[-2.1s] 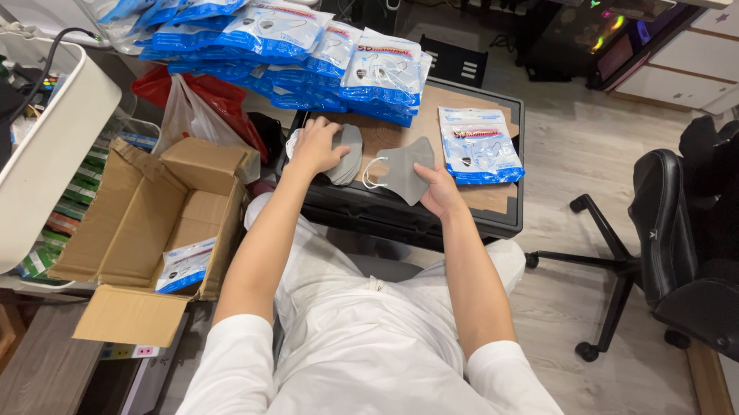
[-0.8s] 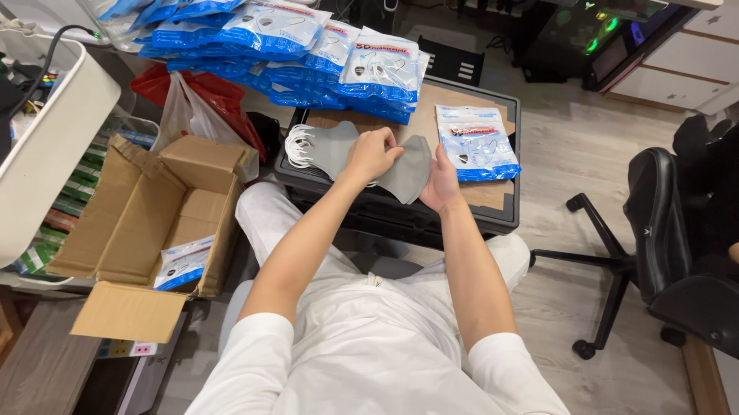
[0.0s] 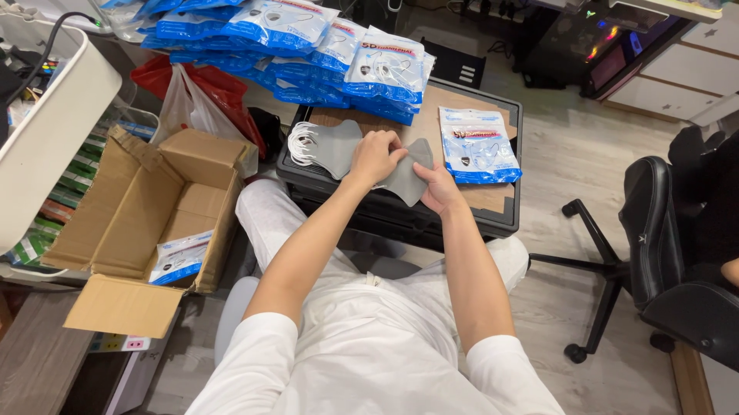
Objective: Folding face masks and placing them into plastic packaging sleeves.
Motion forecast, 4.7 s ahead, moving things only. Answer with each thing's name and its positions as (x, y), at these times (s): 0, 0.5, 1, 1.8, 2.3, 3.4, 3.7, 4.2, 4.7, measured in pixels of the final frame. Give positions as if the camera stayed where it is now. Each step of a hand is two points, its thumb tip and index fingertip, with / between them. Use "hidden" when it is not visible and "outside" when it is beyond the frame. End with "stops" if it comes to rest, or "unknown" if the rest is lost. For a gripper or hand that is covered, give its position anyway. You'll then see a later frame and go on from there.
grey face mask: (336, 148) (336, 148) (336, 148) (336, 148) (350, 149) (413, 174) hidden hidden hidden
left hand: (405, 153)/(398, 151) (404, 151)/(398, 152) (405, 152)/(397, 153) (361, 130)/(352, 120) (350, 128)/(346, 120) (416, 153)/(404, 152) (420, 153)/(405, 151) (419, 151)/(405, 148) (349, 136)/(338, 125)
right hand: (411, 165)/(410, 149) (411, 166)/(410, 150) (412, 165)/(409, 151) (412, 162)/(409, 147) (413, 162)/(409, 146) (431, 149)/(409, 144) (433, 150)/(410, 144) (421, 156)/(409, 150) (421, 159)/(413, 150)

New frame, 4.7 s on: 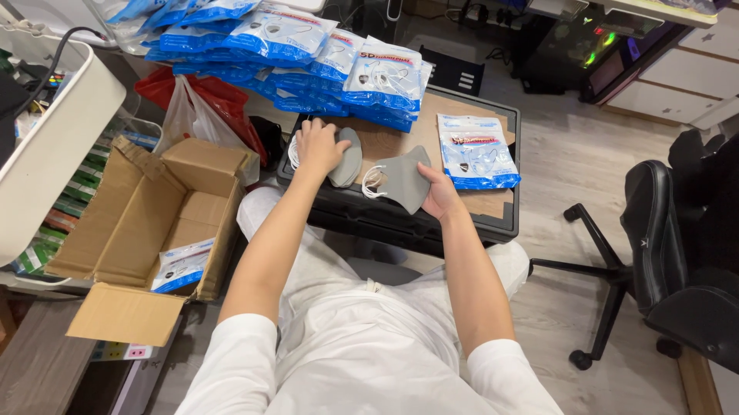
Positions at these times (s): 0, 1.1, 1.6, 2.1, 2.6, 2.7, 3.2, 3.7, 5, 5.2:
grey face mask: (344, 157) (404, 180) (410, 183) hidden hidden hidden hidden hidden hidden hidden
grey face mask: hidden (337, 157) (337, 157) (337, 157) (337, 157) (337, 157) (386, 172) (408, 183) hidden hidden
left hand: (347, 143)/(336, 133) (405, 161)/(399, 155) (415, 161)/(406, 155) (406, 148)/(401, 148) (347, 147)/(336, 131) (340, 141)/(334, 129) (393, 144)/(391, 136) (410, 158)/(401, 156) (387, 200)/(399, 154) (400, 217)/(398, 147)
right hand: (417, 165)/(410, 157) (432, 153)/(406, 152) (432, 153)/(408, 151) (413, 167)/(408, 156) (413, 166)/(408, 155) (413, 167)/(409, 155) (413, 164)/(406, 155) (431, 154)/(406, 153) (419, 158)/(408, 158) (418, 161)/(407, 159)

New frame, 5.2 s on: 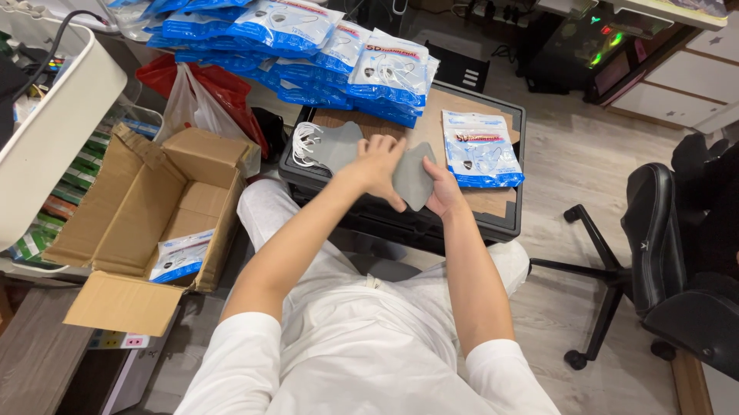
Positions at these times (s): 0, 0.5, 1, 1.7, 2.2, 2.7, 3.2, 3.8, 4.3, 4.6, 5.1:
grey face mask: (338, 149) (338, 149) (338, 149) (359, 135) (411, 176) (418, 178) hidden hidden hidden hidden hidden
grey face mask: hidden hidden hidden hidden (341, 149) (341, 149) (341, 149) (341, 149) (384, 147) (411, 178) (418, 178)
left hand: (403, 213)/(403, 141) (351, 142)/(340, 125) (343, 140)/(332, 127) (359, 113)/(357, 117) (408, 147)/(405, 151) (415, 151)/(411, 152) (403, 138)/(400, 140) (350, 145)/(336, 123) (387, 124)/(384, 107) (416, 161)/(405, 152) (419, 165)/(410, 150)
right hand: (423, 156)/(412, 154) (423, 156)/(412, 153) (423, 154)/(412, 151) (423, 155)/(412, 152) (438, 148)/(412, 148) (439, 149)/(413, 148) (421, 161)/(418, 150) (421, 160)/(416, 151) (436, 145)/(414, 145) stops

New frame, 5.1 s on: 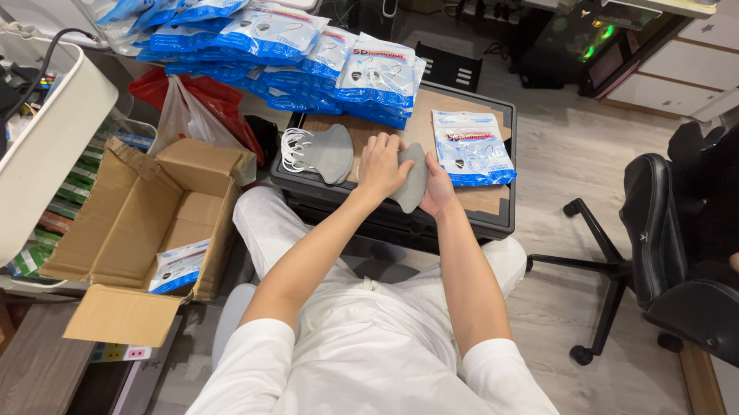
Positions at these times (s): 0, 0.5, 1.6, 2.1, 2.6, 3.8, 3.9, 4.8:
grey face mask: (330, 153) (330, 153) (330, 153) (345, 142) (402, 178) hidden hidden hidden
left hand: (410, 166)/(400, 151) (408, 162)/(401, 153) (342, 150)/(329, 127) (338, 112)/(343, 110) (399, 150)/(400, 153) (353, 136)/(351, 131) (339, 144)/(331, 133) (339, 133)/(331, 131)
right hand: (426, 150)/(404, 148) (413, 157)/(404, 154) (412, 159)/(405, 152) (420, 150)/(405, 150) (428, 149)/(403, 149) (414, 159)/(405, 155) stops

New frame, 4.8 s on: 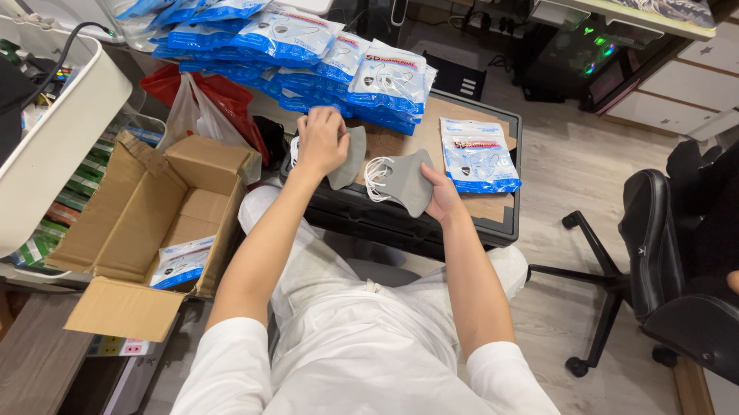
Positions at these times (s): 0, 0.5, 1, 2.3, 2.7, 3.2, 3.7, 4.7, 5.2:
grey face mask: (348, 157) (389, 172) (411, 184) hidden hidden hidden hidden hidden hidden
grey face mask: hidden hidden (341, 155) (341, 155) (341, 155) (341, 155) (346, 150) (414, 185) hidden
left hand: (347, 136)/(340, 133) (388, 149)/(385, 141) (407, 163)/(404, 158) (413, 164)/(407, 158) (364, 136)/(357, 133) (347, 149)/(336, 134) (339, 129)/(335, 130) (417, 163)/(407, 158) (417, 162)/(406, 152)
right hand: (420, 163)/(411, 160) (418, 163)/(410, 158) (434, 156)/(412, 156) (420, 164)/(412, 160) (420, 164)/(412, 159) (420, 164)/(413, 158) (421, 164)/(412, 159) (436, 158)/(413, 156) (429, 160)/(415, 155)

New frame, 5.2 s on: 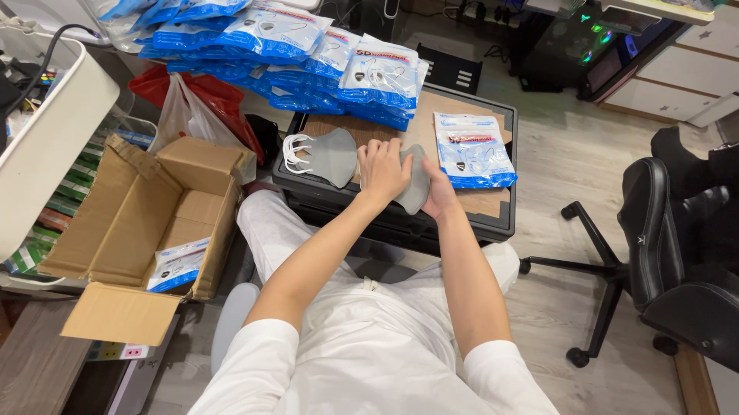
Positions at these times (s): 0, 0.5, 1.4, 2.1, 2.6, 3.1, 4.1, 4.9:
bunch of grey face masks: (412, 181) (406, 185) (401, 188) (396, 203) (395, 201) (417, 189) (414, 195) (427, 194)
blue and white plastic sleeve: (473, 150) (473, 150) (469, 155) (386, 159) (375, 154) (352, 165) (374, 176) (389, 182)
left hand: (411, 157)/(400, 147) (410, 158)/(407, 139) (440, 140)/(444, 147) (447, 156)/(418, 139) (400, 172)/(405, 168) (377, 179)/(384, 180) (392, 219)/(410, 179) (413, 222)/(447, 181)
right hand: (423, 155)/(409, 149) (399, 171)/(403, 155) (460, 184)/(462, 168) (391, 167)/(394, 154) (390, 167)/(389, 159) (424, 182)/(423, 168) (413, 186)/(421, 181) (419, 191)/(439, 184)

